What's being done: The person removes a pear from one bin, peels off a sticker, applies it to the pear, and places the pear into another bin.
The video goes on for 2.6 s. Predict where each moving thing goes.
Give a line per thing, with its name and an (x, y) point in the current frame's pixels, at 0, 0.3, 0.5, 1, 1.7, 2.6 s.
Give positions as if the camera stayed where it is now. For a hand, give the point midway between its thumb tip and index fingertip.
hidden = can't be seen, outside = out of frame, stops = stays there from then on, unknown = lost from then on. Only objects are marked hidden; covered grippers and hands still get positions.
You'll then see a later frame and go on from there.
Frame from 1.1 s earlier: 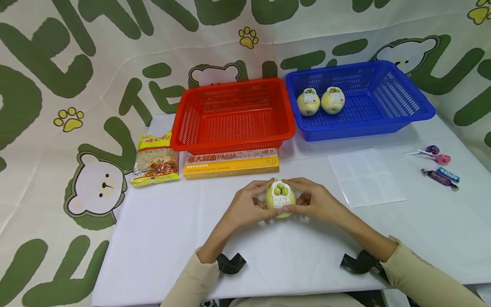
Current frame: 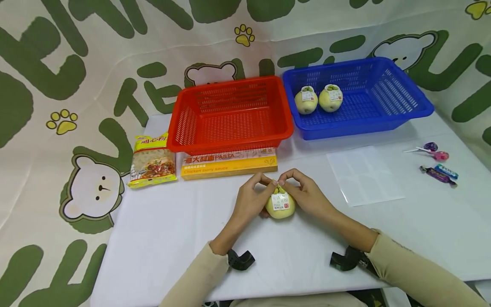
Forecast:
yellow pear with sticker: (281, 202) (279, 202) (279, 200) (285, 197) (337, 89) (362, 88)
left hand: (271, 185) (269, 186) (274, 199) (282, 196) (334, 84) (360, 84)
right hand: (276, 184) (289, 180) (311, 171) (400, 112) (422, 106) (418, 111)

